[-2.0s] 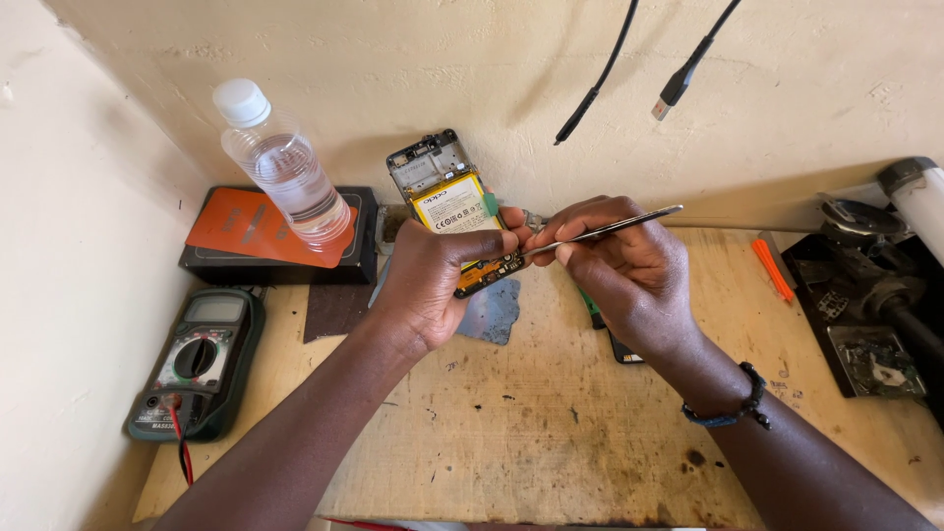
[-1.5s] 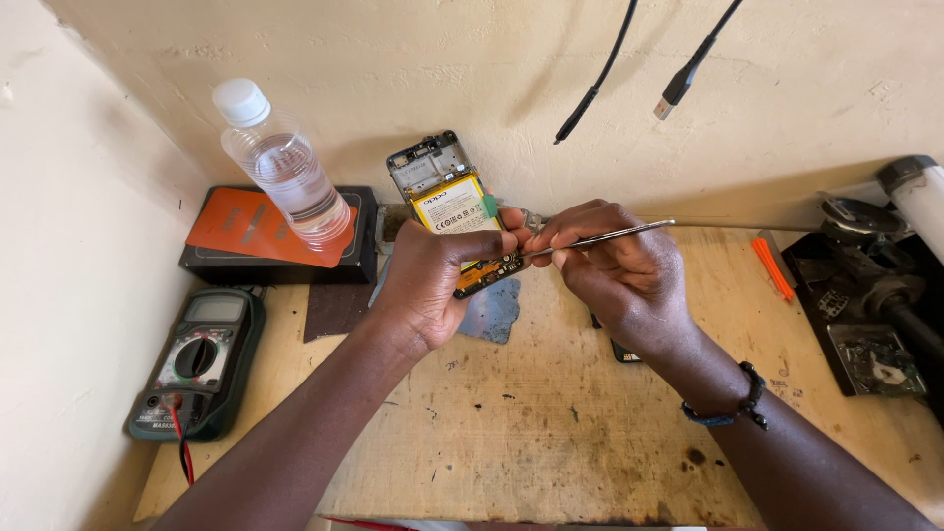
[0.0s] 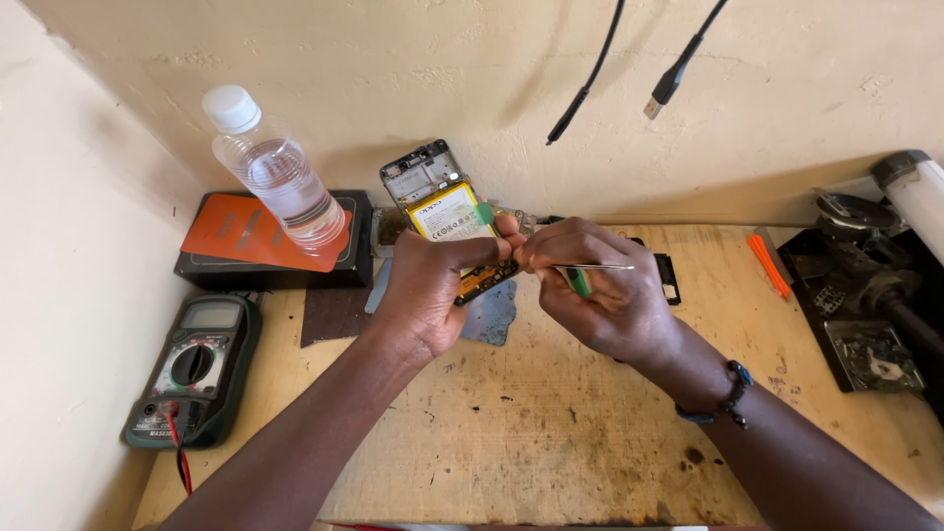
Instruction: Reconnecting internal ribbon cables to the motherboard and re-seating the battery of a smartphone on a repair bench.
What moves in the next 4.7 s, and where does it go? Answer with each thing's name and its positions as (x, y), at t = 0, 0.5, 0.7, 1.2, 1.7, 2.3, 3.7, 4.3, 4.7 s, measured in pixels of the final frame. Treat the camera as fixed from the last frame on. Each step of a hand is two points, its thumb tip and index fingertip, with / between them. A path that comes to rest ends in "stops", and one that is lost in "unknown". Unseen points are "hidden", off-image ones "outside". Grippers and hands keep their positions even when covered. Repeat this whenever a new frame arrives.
metal tweezers: (581, 267) (575, 236) (571, 237) (566, 239) (563, 239) (561, 254) (631, 202) (621, 234) (611, 247)
left hand: (516, 249)/(506, 214) (517, 249)/(508, 217) (518, 246)/(507, 215) (516, 248)/(507, 217) (516, 251)/(507, 216) (513, 249)/(505, 216) (502, 269)/(503, 189) (506, 269)/(504, 194) (508, 269)/(504, 201)
right hand: (537, 260)/(523, 264) (533, 254)/(546, 243) (532, 257)/(547, 245) (529, 257)/(547, 246) (531, 260)/(545, 246) (527, 265)/(537, 257) (563, 226)/(577, 210) (546, 241)/(551, 234) (543, 241)/(545, 242)

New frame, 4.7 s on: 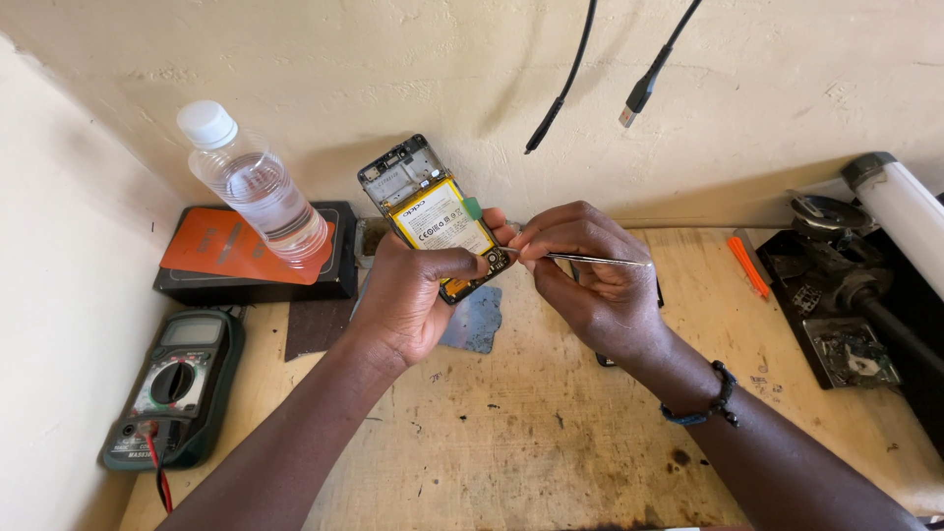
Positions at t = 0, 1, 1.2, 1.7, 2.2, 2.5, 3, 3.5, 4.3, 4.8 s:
opened smartphone with yellow-edged battery: (435, 218) (424, 216) (432, 217) (477, 245) (480, 247) (489, 251) (534, 291) (532, 289) (492, 255) (473, 242)
metal tweezers: (578, 258) (564, 229) (509, 286) (504, 354) stops
small black plastic cover plate: hidden hidden (657, 286) (657, 286) (655, 284) (656, 286) (650, 271) (661, 264) (556, 269) (507, 290)
left hand: (490, 277)/(485, 210) (441, 182)/(468, 192) (409, 172)/(461, 198) (423, 189)/(512, 226) (425, 193)/(512, 218) (437, 198)/(519, 229) (497, 238)/(570, 272) (493, 237)/(568, 271) (438, 206)/(528, 227) (416, 196)/(500, 197)
right hand: (522, 250)/(523, 251) (560, 264)/(550, 235) (521, 334)/(516, 292) (672, 251)/(660, 264) (665, 296)/(648, 259) (674, 293)/(658, 267) (674, 298)/(655, 258) (670, 300)/(664, 250) (578, 284)/(588, 269) (515, 307)/(534, 293)

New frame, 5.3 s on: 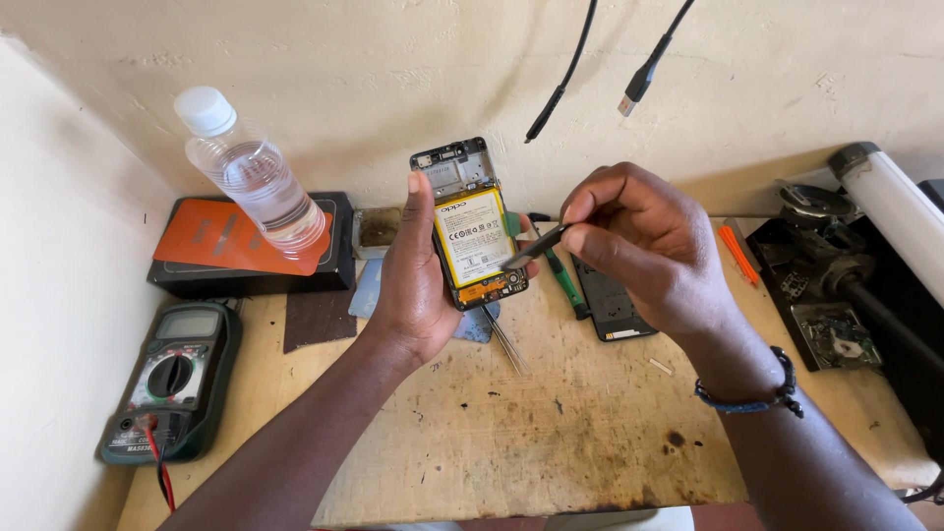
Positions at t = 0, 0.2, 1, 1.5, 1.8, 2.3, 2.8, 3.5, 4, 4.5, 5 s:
opened smartphone with yellow-edged battery: (470, 224) (460, 217) (452, 214) (455, 215) (456, 217) (460, 219) (468, 192) (473, 189) (477, 186) (483, 186) (474, 182)
small black plastic cover plate: (534, 248) (506, 264) (480, 280) (481, 279) (479, 281) (482, 283) (502, 256) (497, 260) (501, 255) (508, 259) (503, 252)
left hand: (413, 180)/(495, 193) (402, 179)/(486, 187) (397, 176)/(484, 188) (400, 178)/(485, 192) (402, 180)/(483, 191) (409, 181)/(506, 206) (490, 273)/(507, 174) (461, 286)/(508, 169) (478, 280)/(510, 165) (508, 268)/(521, 177) (494, 267)/(507, 169)
right hand: (572, 230)/(574, 223) (543, 246)/(549, 245) (513, 272)/(520, 272) (514, 273)/(522, 275) (514, 276)/(522, 277) (510, 273)/(538, 280) (525, 249)/(525, 231) (531, 246)/(522, 239) (532, 243)/(522, 235) (517, 258)/(516, 249) (531, 253)/(516, 243)

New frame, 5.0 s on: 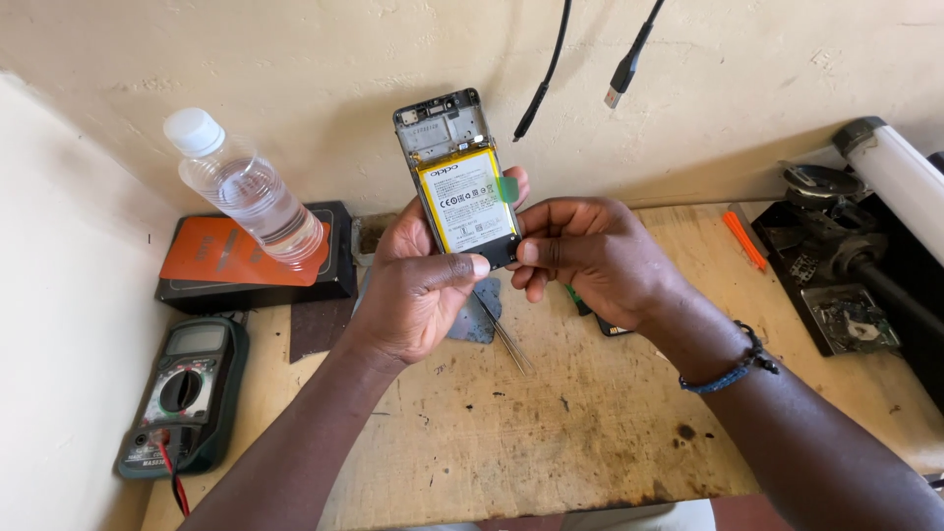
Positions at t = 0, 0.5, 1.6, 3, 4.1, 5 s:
opened smartphone with yellow-edged battery: (460, 184) (439, 190) (477, 218) (558, 249) (575, 258) (570, 257)
small black plastic cover plate: (493, 254) (485, 251) (514, 277) (584, 304) (592, 318) (590, 317)
green precision screwdriver: (575, 298) (575, 298) (662, 227) (732, 218) (744, 203) (751, 203)
left hand: (483, 269)/(492, 170) (483, 262)/(495, 181) (515, 284)/(515, 222) (588, 315)/(586, 246) (597, 325)/(602, 257) (599, 319)/(604, 257)
right hand: (523, 253)/(508, 243) (563, 243)/(567, 254) (630, 226)/(623, 230) (678, 211)/(679, 189) (683, 194)/(689, 174) (679, 194)/(691, 172)

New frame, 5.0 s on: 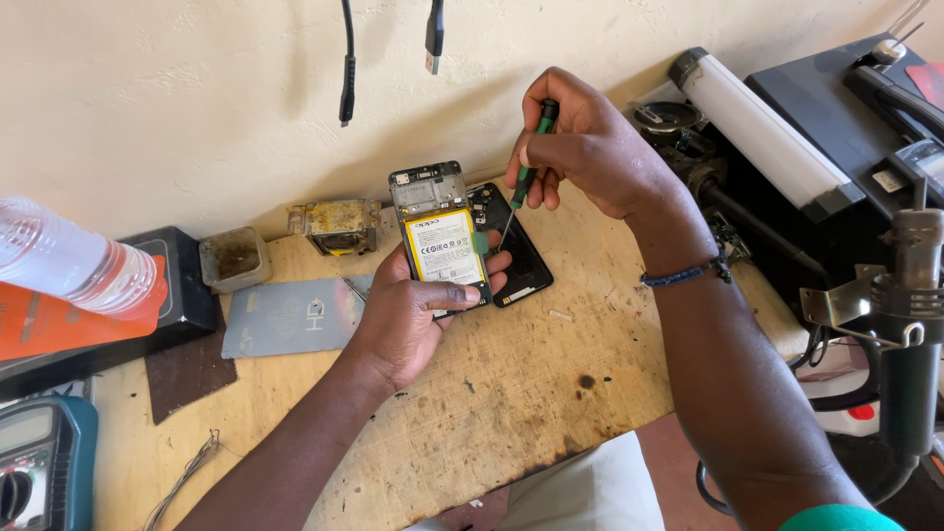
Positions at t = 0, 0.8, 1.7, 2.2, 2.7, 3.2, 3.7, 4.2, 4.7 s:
opened smartphone with yellow-edged battery: (440, 239) (440, 242) (433, 238) (428, 236) (422, 233) (422, 233) (398, 228) (388, 225) (378, 222)
small black plastic cover plate: (472, 296) (471, 298) (464, 295) (460, 293) (457, 288) (456, 289) (434, 292) (429, 285) (424, 282)
left hand: (478, 298)/(476, 231) (475, 297)/(478, 234) (472, 293)/(471, 227) (465, 292)/(474, 231) (461, 287)/(464, 226) (464, 287)/(465, 225) (453, 258)/(448, 211) (446, 243)/(435, 207) (440, 237)/(425, 207)

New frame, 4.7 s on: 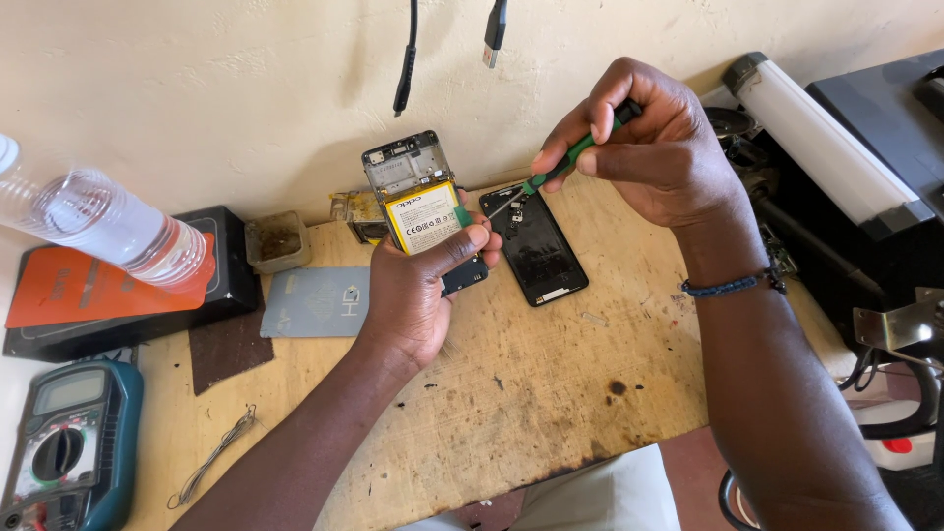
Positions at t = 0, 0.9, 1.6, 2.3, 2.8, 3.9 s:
small black plastic cover plate: (465, 274) (465, 275) (462, 276) (463, 254) (464, 253) (476, 269)
green precision screwdriver: (565, 161) (563, 163) (559, 165) (551, 177) (541, 187) (539, 215)
left hand: (484, 230)/(469, 200) (487, 232)/(471, 204) (485, 232)/(468, 204) (463, 258)/(460, 199) (463, 258)/(454, 186) (472, 276)/(475, 201)
right hand: (577, 158)/(599, 137) (573, 165)/(594, 139) (562, 164)/(585, 140) (559, 179)/(572, 167) (548, 189)/(563, 178) (506, 239)/(512, 212)

